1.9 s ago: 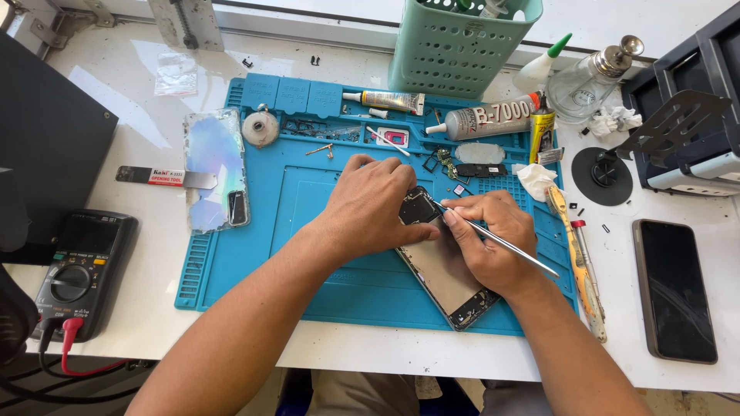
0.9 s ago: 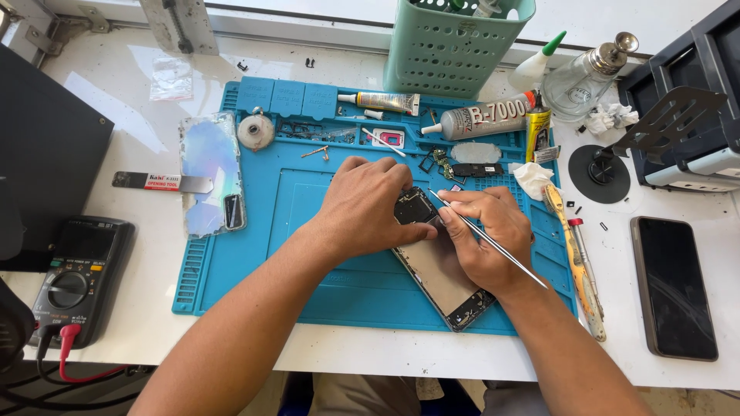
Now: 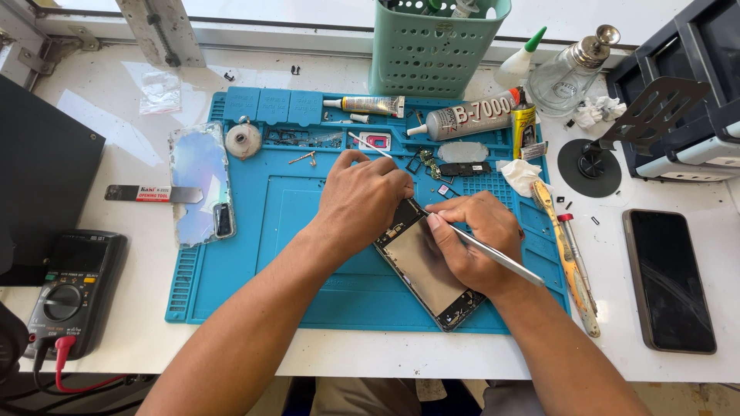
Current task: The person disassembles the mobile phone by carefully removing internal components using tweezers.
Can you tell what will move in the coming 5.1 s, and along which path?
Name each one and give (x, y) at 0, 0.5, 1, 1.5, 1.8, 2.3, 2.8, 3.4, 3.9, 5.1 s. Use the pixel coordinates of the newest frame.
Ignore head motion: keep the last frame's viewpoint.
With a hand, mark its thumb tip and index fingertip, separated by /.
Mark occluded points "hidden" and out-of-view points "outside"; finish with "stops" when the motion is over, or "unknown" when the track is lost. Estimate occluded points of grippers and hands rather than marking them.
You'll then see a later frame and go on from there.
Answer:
opened phone with exposed metal frame: (428, 265) (426, 263) (429, 265) (430, 264) (432, 272) (428, 267) (429, 264) (420, 264) (404, 287) (423, 292)
silver metal tweezers: (481, 246) (477, 252) (479, 249) (476, 251) (488, 251) (480, 236) (498, 246) (508, 240) (500, 250) (506, 280)
left hand: (408, 190)/(407, 191) (397, 174)/(397, 174) (416, 196)/(415, 193) (404, 183)/(404, 187) (432, 211)/(425, 238) (388, 265)/(363, 207) (388, 264)/(376, 204) (379, 247)/(376, 200) (388, 267)/(387, 211) (454, 289)/(419, 218)
right hand: (430, 213)/(438, 222) (429, 218)/(438, 225) (433, 216)/(441, 224) (430, 218)/(440, 227) (438, 214)/(449, 223) (438, 211)/(449, 212) (448, 216)/(457, 221) (457, 237)/(459, 243) (447, 266)/(448, 275) (458, 246)/(469, 247)

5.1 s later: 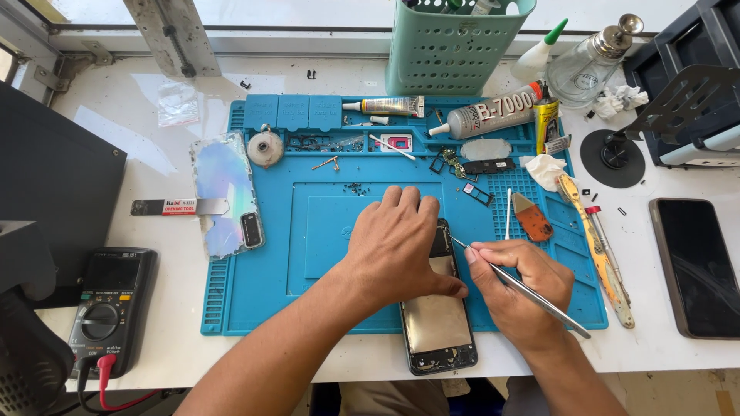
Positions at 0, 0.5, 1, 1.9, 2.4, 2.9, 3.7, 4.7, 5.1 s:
silver metal tweezers: (520, 287) (497, 294) (499, 300) (504, 295) (496, 284) (513, 268) (509, 282) stops
left hand: (466, 296)/(425, 224) (462, 281)/(426, 231) (457, 273)/(427, 233) (465, 294)/(426, 227) stops
right hand: (468, 253)/(480, 254) (460, 256)/(469, 262) (460, 260)/(472, 269) (459, 253)/(473, 270) (454, 244)/(463, 257) (464, 238)/(470, 242) (462, 247)/(470, 256) stops

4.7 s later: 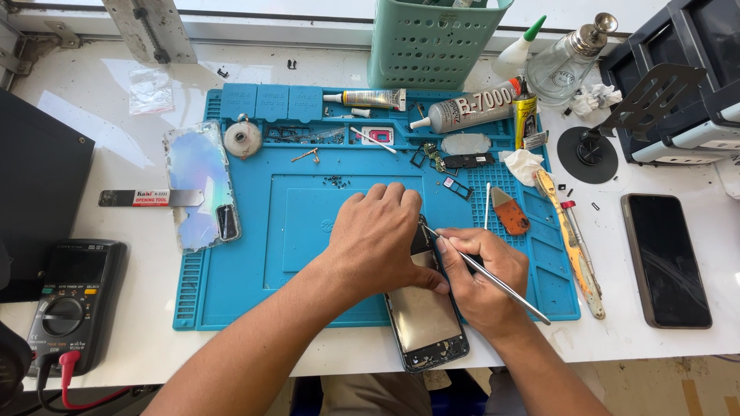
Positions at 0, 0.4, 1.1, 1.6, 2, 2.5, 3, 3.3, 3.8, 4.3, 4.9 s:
silver metal tweezers: (486, 273) (483, 271) (486, 276) (482, 272) (485, 268) (490, 254) (495, 259) (490, 256) (493, 252) (491, 256) (477, 269)
right hand: (441, 237)/(450, 248) (438, 234)/(448, 244) (440, 239)/(449, 251) (439, 235)/(447, 245) (441, 233)/(450, 240) (439, 231)/(446, 232) (445, 230)/(452, 236) (441, 228)/(447, 233) (445, 225)/(451, 230) (442, 229)/(446, 234) (432, 235)/(438, 241)

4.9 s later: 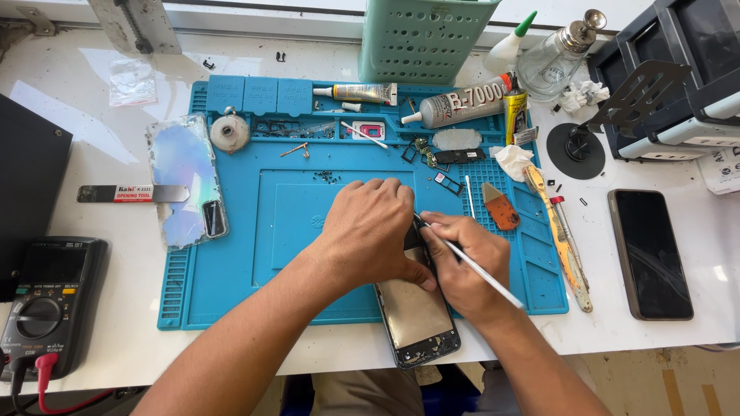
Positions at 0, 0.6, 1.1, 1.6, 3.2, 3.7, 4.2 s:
silver metal tweezers: (468, 260) (471, 267) (475, 267) (480, 281) (461, 302) (452, 296) (436, 278)
left hand: (431, 286)/(400, 209) (419, 233)/(399, 207) (399, 210)/(404, 211) (394, 214)/(399, 213) (402, 186)/(407, 188) unknown
right hand: (424, 226)/(430, 232) (427, 232)/(434, 237) (430, 233)/(436, 234) (436, 241)/(443, 241) (425, 254)/(436, 261) (420, 253)/(430, 261) (412, 247)/(421, 253)

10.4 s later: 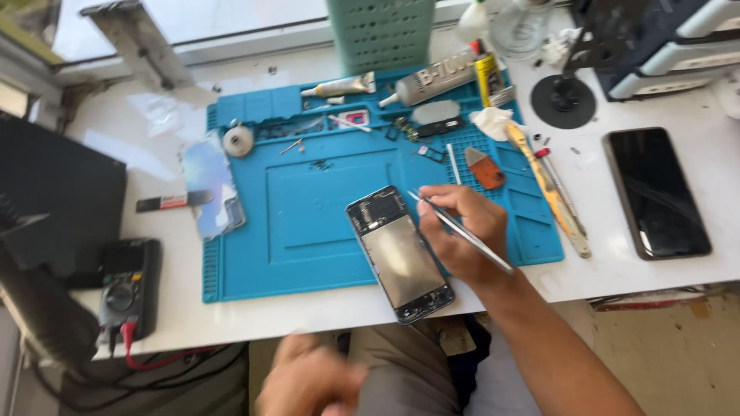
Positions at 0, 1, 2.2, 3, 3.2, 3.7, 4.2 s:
opened phone with exposed metal frame: (399, 253) (380, 246) (357, 215) (344, 212) stops
silver metal tweezers: (460, 231) (455, 221) (486, 215) (479, 228) (472, 215) (448, 201) (450, 194)
left hand: (342, 380)/(369, 361) (422, 268)/(337, 234) (350, 257)/(373, 179) (367, 175)/(368, 177) (365, 163)/(363, 177) (364, 182)/(359, 181) (361, 182)/(360, 181)
right hand: (418, 204)/(431, 203) (413, 195)/(424, 194) (444, 182)/(457, 177) (433, 203)/(445, 200) (420, 198)/(433, 197) (397, 201)/(413, 200) (401, 198)/(414, 196)

